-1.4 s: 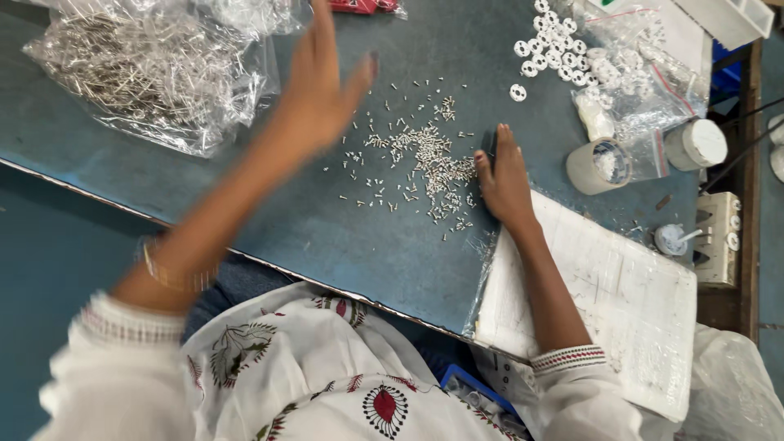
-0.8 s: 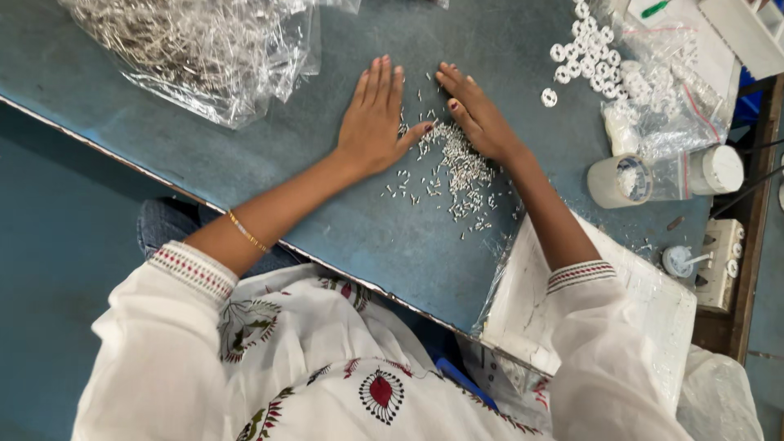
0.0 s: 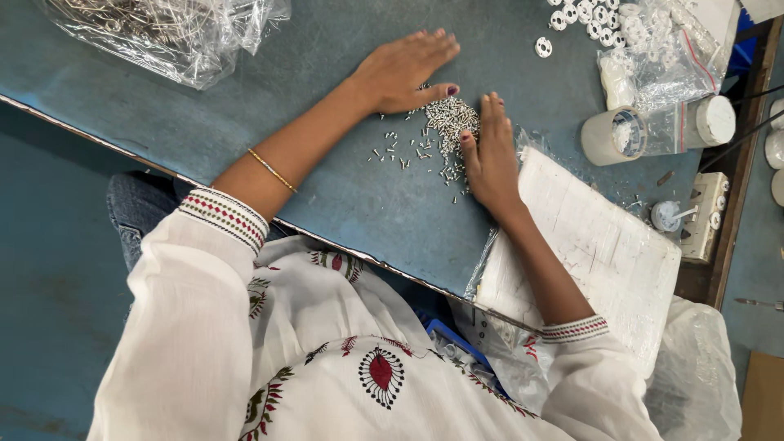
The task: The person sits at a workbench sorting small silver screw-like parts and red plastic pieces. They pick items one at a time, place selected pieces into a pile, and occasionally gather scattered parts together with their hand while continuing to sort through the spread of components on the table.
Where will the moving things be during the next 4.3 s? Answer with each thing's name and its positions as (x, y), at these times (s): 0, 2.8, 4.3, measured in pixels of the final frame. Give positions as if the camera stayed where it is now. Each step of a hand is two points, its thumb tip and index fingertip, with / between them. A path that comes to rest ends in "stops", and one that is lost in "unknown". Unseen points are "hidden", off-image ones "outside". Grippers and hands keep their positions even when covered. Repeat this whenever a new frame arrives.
pile of small silver screws: (448, 127) (417, 135) (417, 135)
left hand: (452, 93)/(453, 43) (359, 64)/(367, 58) (362, 52)/(365, 47)
right hand: (466, 132)/(487, 97) (492, 164)/(487, 159) (476, 147)/(471, 143)

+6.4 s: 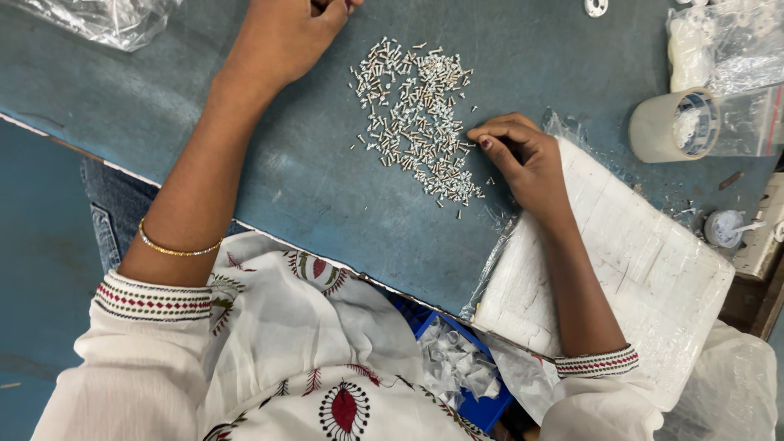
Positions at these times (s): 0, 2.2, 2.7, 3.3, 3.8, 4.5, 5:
right hand: (481, 140)/(473, 132) (481, 143)/(482, 140) (466, 150)/(464, 134) (461, 159)/(465, 145) (477, 153)/(480, 151) (488, 149)/(484, 146) (487, 152)/(482, 151)

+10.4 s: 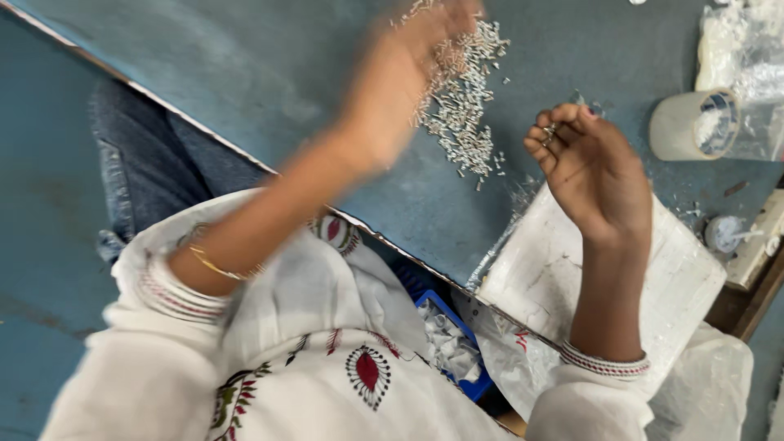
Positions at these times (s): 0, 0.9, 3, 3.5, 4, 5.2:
pile of small silver screws: (463, 98) (463, 98) (424, 48) (432, 50) (436, 52) (441, 51)
right hand: (586, 109)/(557, 114) outside (392, 78)/outside (396, 69)/outside (404, 64)/outside (408, 87)/(446, 3)

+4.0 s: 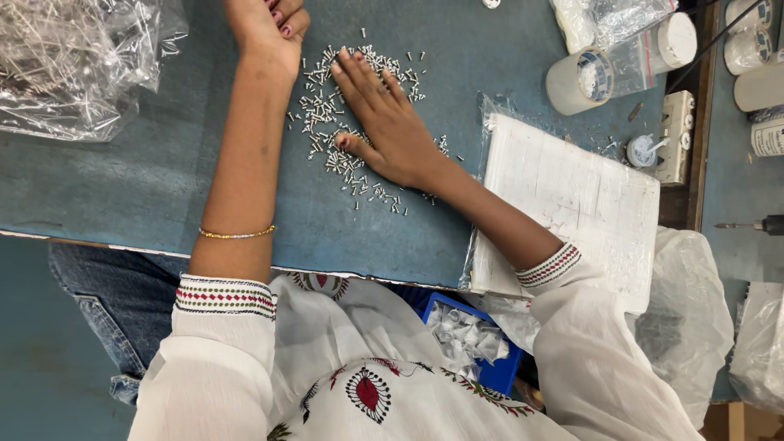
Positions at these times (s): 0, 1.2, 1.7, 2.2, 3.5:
right hand: (335, 141)/(339, 69) (345, 156)/(348, 83) (347, 173)/(343, 103) (377, 99)/(367, 84) (423, 86)/(414, 84)

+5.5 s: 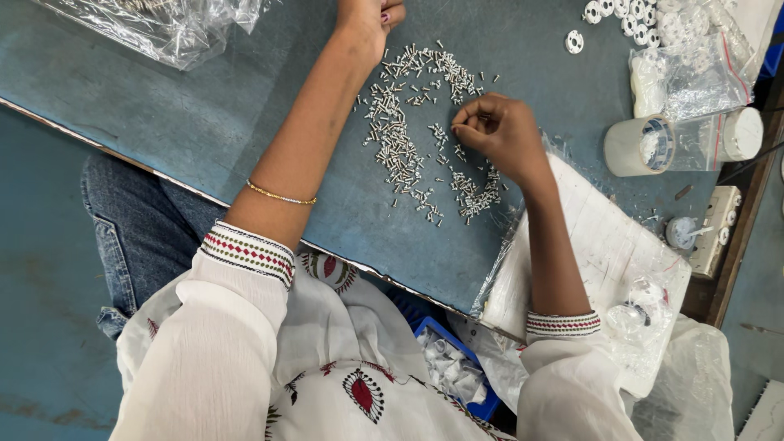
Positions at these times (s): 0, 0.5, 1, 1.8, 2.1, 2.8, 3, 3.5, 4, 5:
small handful of silver screws: hidden hidden hidden (503, 120) (512, 120) (531, 113) (522, 115) (534, 106) (517, 99) (510, 94)
right hand: (457, 131)/(458, 125) (504, 108)/(501, 109) (463, 137)/(467, 135) (477, 128)/(480, 128) (486, 127)/(492, 131) (499, 119)/(507, 113) (493, 120)/(499, 114) (507, 111)/(504, 110) (492, 98)/(494, 93) (486, 87)/(483, 90)

